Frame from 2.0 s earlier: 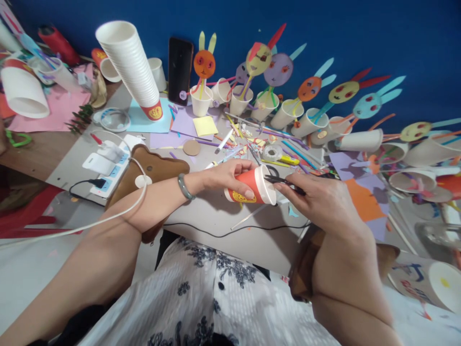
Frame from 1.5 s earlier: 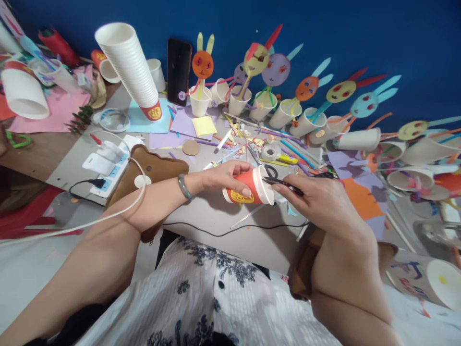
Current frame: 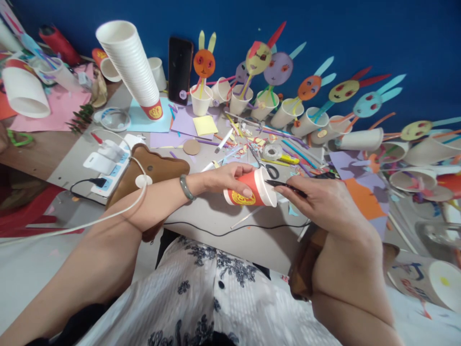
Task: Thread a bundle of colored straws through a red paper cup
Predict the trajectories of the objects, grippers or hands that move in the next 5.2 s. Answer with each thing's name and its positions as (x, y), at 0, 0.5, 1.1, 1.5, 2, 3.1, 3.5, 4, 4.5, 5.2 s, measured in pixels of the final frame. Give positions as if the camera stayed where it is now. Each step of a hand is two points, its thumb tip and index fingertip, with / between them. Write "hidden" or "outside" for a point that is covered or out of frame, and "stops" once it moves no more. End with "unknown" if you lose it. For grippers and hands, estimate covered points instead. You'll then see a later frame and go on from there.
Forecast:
left hand: (255, 196)/(264, 185) (255, 195)/(264, 184) (253, 197)/(261, 182) (253, 196)/(263, 180) (252, 195)/(262, 175) (255, 201)/(258, 179) (255, 201)/(258, 179) stops
right hand: (278, 187)/(294, 197) (276, 187)/(293, 197) (277, 188)/(291, 196) (280, 188)/(290, 197) (277, 187)/(289, 189) (274, 186)/(288, 193) stops

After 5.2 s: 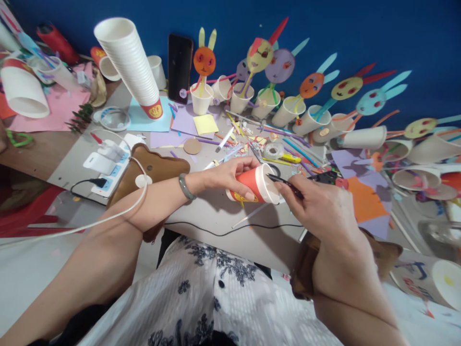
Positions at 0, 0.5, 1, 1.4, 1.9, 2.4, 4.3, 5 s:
red paper cup: (254, 185) (253, 184) (253, 185) (250, 192) (246, 197) (240, 205) (251, 183) (252, 174)
small dark thread snips: (286, 184) (285, 183) (287, 186) (291, 196) (289, 201) (277, 215) hidden (310, 184)
left hand: (253, 203)/(258, 175) (256, 200)/(257, 173) (257, 194)/(256, 174) (260, 189)/(259, 182) (255, 194)/(258, 191) (252, 203)/(253, 205) (250, 182)/(263, 175) (248, 174)/(268, 165)
right hand: (277, 183)/(289, 194) (277, 182)/(292, 194) (280, 186)/(297, 194) (284, 199)/(299, 203) (283, 204)/(302, 211) (270, 215)/(287, 222) unknown

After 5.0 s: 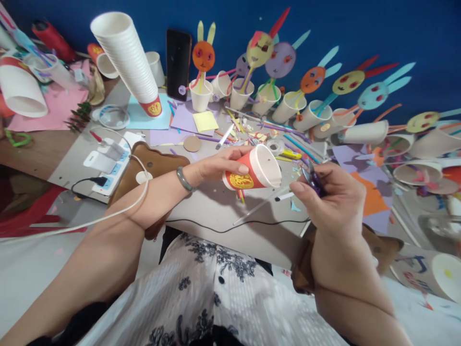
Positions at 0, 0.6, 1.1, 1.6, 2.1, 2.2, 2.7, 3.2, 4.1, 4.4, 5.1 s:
red paper cup: (253, 170) (257, 164) (262, 171) (257, 171) (253, 181) (253, 181) (258, 166) (257, 167) (260, 164) (260, 164) (258, 168)
small dark thread snips: (311, 179) (302, 178) (310, 176) (295, 182) (283, 178) (280, 178) (279, 182) (278, 187) (278, 182) (283, 177) (275, 183)
left hand: (249, 170)/(269, 161) (257, 164)/(266, 155) (254, 187)/(261, 156) (259, 177)/(273, 148) (260, 187)/(264, 167) (259, 190)/(263, 168) (257, 188)/(255, 164) (253, 190)/(255, 163) (254, 181)/(266, 142) (251, 177)/(269, 148) (252, 172)/(271, 159)
right hand: (284, 181)/(300, 181) (281, 181)/(292, 182) (283, 177)/(301, 176) (274, 182)/(280, 177) (269, 181)/(274, 182) (268, 182)/(272, 184) (267, 183)/(267, 178) (268, 185)/(264, 182) (262, 181)/(269, 176) (269, 181)/(278, 181) (266, 183)/(278, 194)

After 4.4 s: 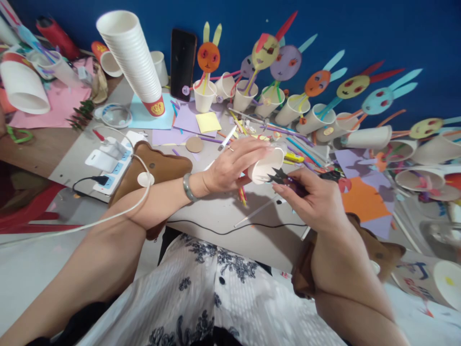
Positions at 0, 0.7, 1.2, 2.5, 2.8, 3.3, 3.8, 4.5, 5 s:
red paper cup: (264, 167) (261, 171) (261, 171) (262, 172) (262, 171) (263, 168) (264, 170) (257, 154) (260, 156)
small dark thread snips: (286, 181) (277, 186) (276, 185) (277, 188) (279, 188) (290, 187) (287, 187) (291, 183) (294, 186)
left hand: (255, 180)/(273, 151) (255, 175)/(275, 162) (255, 171)/(276, 162) (254, 173)/(274, 161) (255, 173)/(272, 160) (253, 178)/(271, 155) (257, 178)/(271, 157) (261, 177)/(251, 124) (259, 179)/(259, 134)
right hand: (272, 184)/(281, 184) (268, 186)/(280, 197) (266, 185)/(278, 193) (268, 186)/(279, 195) (269, 187)/(281, 199) (279, 185)/(285, 197) (274, 188)/(286, 199) (282, 186)/(293, 194) (281, 187)/(290, 193)

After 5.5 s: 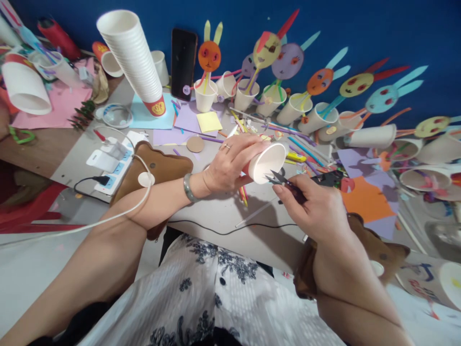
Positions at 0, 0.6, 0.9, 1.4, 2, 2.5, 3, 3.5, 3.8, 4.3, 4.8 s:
red paper cup: (265, 163) (264, 174) (261, 166) (262, 171) (264, 171) (262, 165) (266, 180) (266, 177) (264, 173) (262, 175) (259, 178)
small dark thread snips: (286, 184) (287, 181) (284, 182) (283, 184) (285, 184) (320, 176) (303, 175) (294, 176) (292, 185) (291, 184) (291, 188)
left hand: (260, 185)/(268, 145) (261, 189)/(274, 151) (256, 171)/(266, 149) (255, 169)/(271, 161) (257, 175)/(274, 162) (266, 172)/(270, 139) (270, 177)/(261, 177) (273, 167)/(268, 172) (272, 167)/(263, 172) (270, 172)/(262, 176) (268, 177)/(265, 179)
right hand: (274, 186)/(283, 191) (274, 183)/(279, 183) (274, 184)/(284, 192) (274, 184)/(287, 194) (277, 185)/(291, 192) (299, 183)/(307, 188) (261, 184)/(292, 181) (273, 181)/(286, 181) (278, 185)/(287, 185) (280, 184)/(290, 187) (279, 189)/(291, 192)

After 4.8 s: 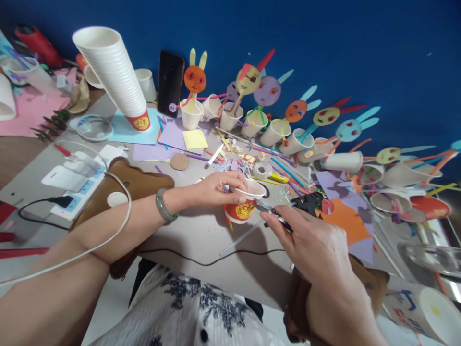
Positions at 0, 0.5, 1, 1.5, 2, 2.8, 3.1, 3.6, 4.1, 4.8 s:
red paper cup: (242, 203) (242, 205) (244, 206) (245, 204) (246, 203) (247, 205) (240, 213) (235, 213) (232, 217) (231, 221)
small dark thread snips: (274, 213) (273, 214) (273, 213) (273, 210) (275, 208) (279, 201) (275, 203) (271, 207) (266, 208) (266, 212)
left hand: (250, 202)/(247, 203) (251, 203)/(247, 206) (251, 205)/(248, 206) (250, 202)/(250, 202) (255, 195)/(243, 198) (254, 193)/(244, 198) (256, 201)/(246, 198) (249, 196)/(240, 196) (248, 201)/(238, 199) (247, 205)/(237, 201)
right hand: (262, 215)/(274, 217) (264, 215)/(270, 218) (266, 215)/(271, 220) (265, 211)/(270, 216) (265, 208)/(270, 211) (266, 201)/(277, 200) (263, 203)/(275, 204) (259, 207)/(277, 212) (260, 211)/(278, 220) (259, 214)/(280, 226)

